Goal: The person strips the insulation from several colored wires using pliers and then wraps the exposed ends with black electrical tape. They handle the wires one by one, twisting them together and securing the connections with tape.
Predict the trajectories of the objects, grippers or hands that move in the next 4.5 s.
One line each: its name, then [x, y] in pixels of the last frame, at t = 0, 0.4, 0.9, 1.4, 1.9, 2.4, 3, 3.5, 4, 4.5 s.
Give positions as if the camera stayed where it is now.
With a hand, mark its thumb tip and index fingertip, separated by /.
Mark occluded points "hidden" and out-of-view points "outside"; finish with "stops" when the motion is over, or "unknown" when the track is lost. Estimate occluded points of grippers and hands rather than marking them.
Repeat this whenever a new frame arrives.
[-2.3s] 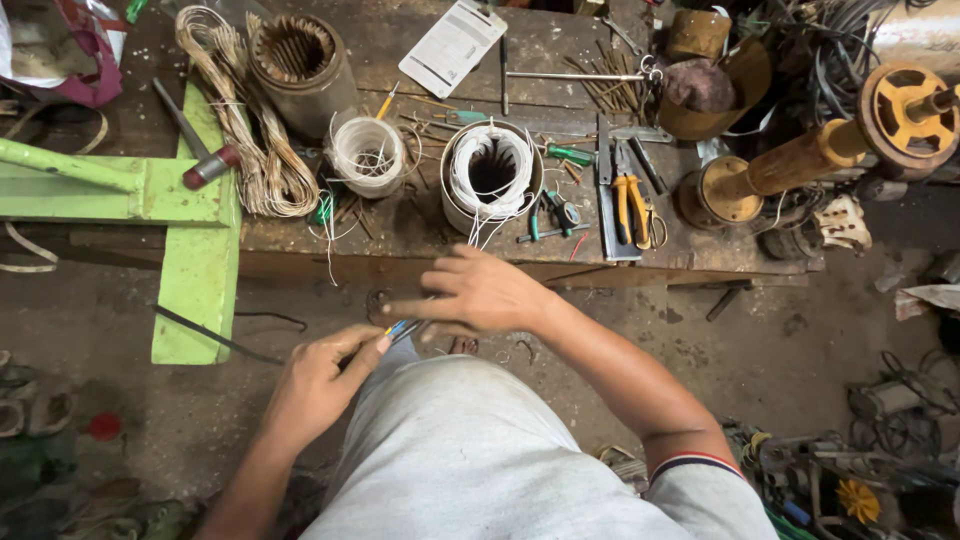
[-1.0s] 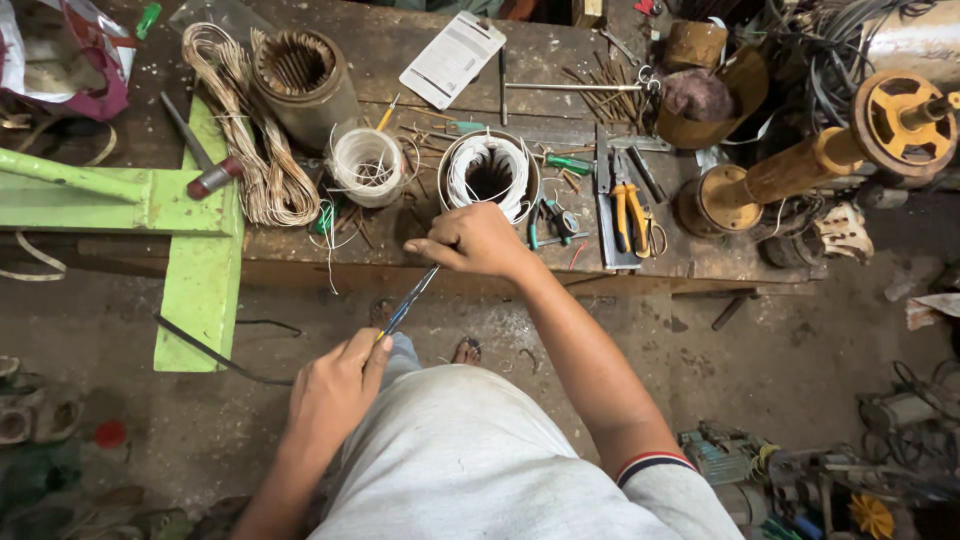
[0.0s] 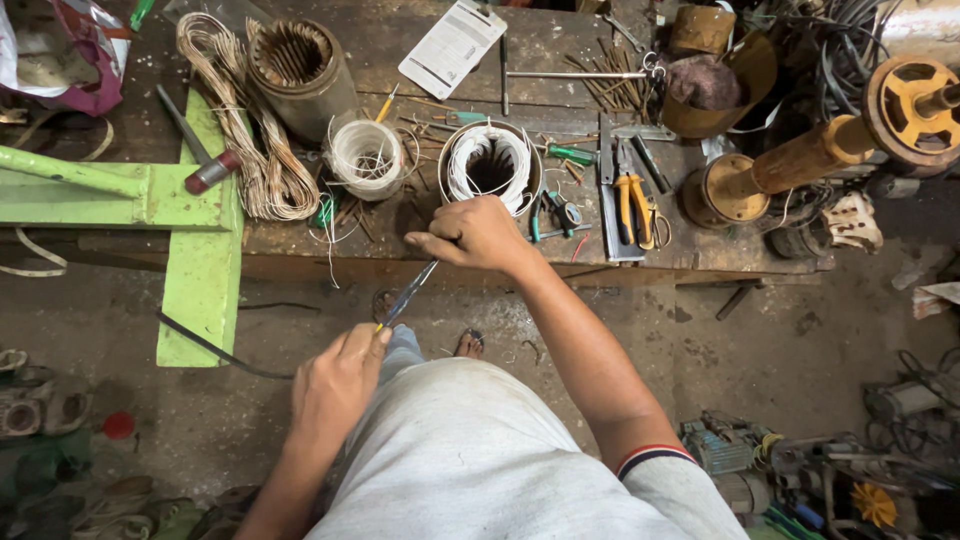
black cable with colored wires: [382, 324] [375, 317] [369, 318] [369, 329] [344, 313] [337, 301] [363, 301] stops
roll of black electrical tape: [570, 214] [570, 214] [580, 207] [458, 326] [371, 349] [360, 341] [331, 324] [345, 320] [335, 329] [330, 327]
left hand: [386, 336]/[373, 338] [374, 328]/[364, 329] [361, 353]/[373, 341] [392, 365]/[382, 338] [367, 354]/[364, 335] [333, 343]/[325, 321] [344, 322]/[343, 292] [333, 325]/[332, 291] [340, 319]/[336, 307] [343, 325]/[345, 304]
right hand: [417, 244]/[451, 246] [430, 241]/[453, 241] [565, 222]/[588, 199] [464, 350]/[469, 328] [389, 371]/[395, 341] [390, 363]/[404, 350] [372, 334]/[373, 317] [374, 331]/[379, 319] [369, 341]/[377, 331] [370, 339]/[382, 330]

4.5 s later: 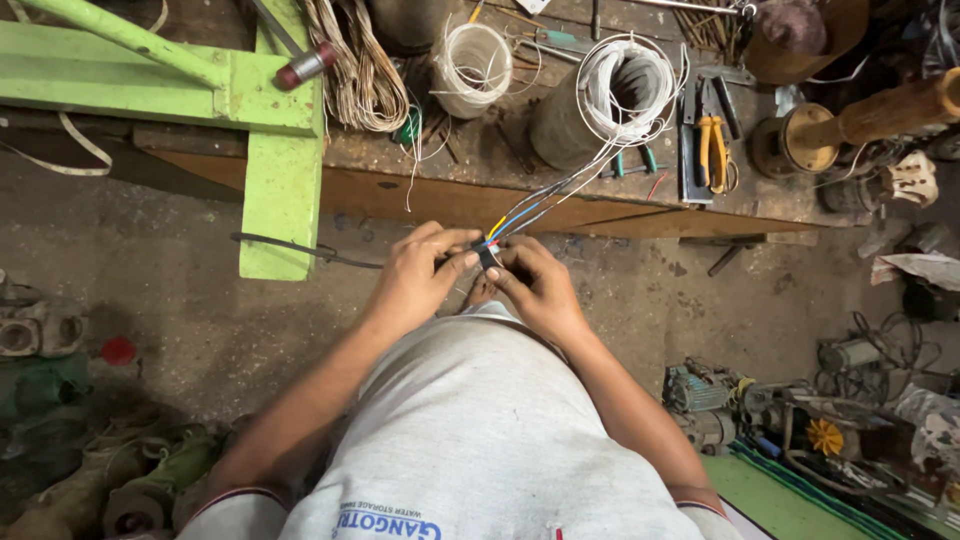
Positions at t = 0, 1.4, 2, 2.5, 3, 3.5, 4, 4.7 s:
roll of black electrical tape: [487, 255] [474, 202] [478, 208] [490, 220] [490, 260] [491, 209] [516, 219] [513, 257]
left hand: [473, 256]/[473, 234] [480, 232]/[450, 233] [473, 232]/[446, 236] [475, 240]/[472, 220] [464, 232]/[466, 227] [486, 230]/[447, 238] [497, 236]/[467, 223] [474, 232]/[476, 228]
right hand: [489, 274]/[499, 266] [507, 228]/[506, 197] [515, 244]/[505, 229] [507, 244]/[502, 223] [506, 247]/[498, 226] [509, 248]/[502, 228] stops

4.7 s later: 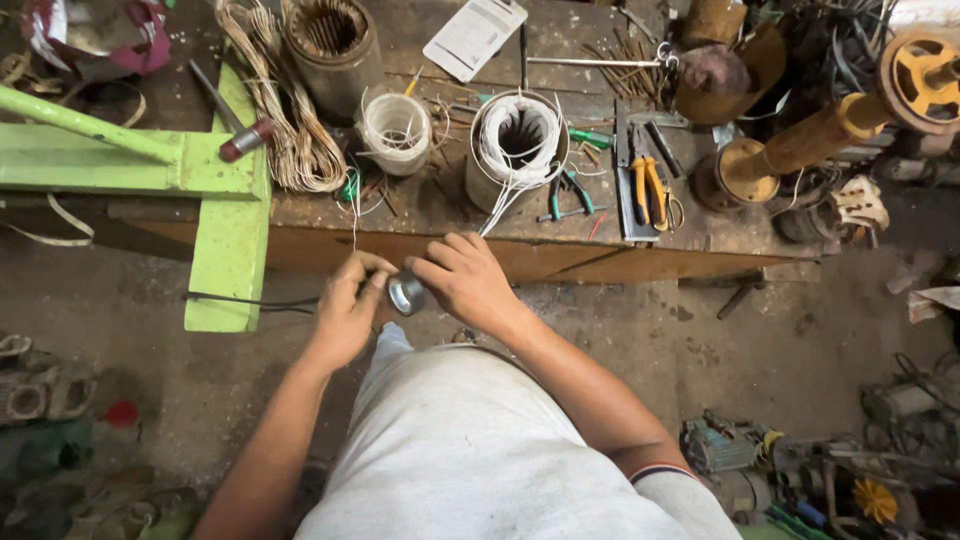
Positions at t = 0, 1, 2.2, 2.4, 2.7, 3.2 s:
black cable with colored wires: [394, 278] [413, 269] [414, 265] [417, 257] [423, 267] [411, 285]
roll of black electrical tape: [405, 293] [383, 257] [403, 254] [385, 245] [424, 280] [423, 303]
left hand: [385, 275]/[388, 271] [394, 255]/[399, 278] [409, 285]/[396, 269] [403, 247]/[397, 253] [404, 270]/[397, 264] [365, 299]/[360, 262]
right hand: [426, 286]/[411, 265] [420, 295]/[416, 272] [451, 251]/[435, 250] [446, 267]/[444, 253] [437, 281]/[449, 279] [557, 272]/[552, 238]

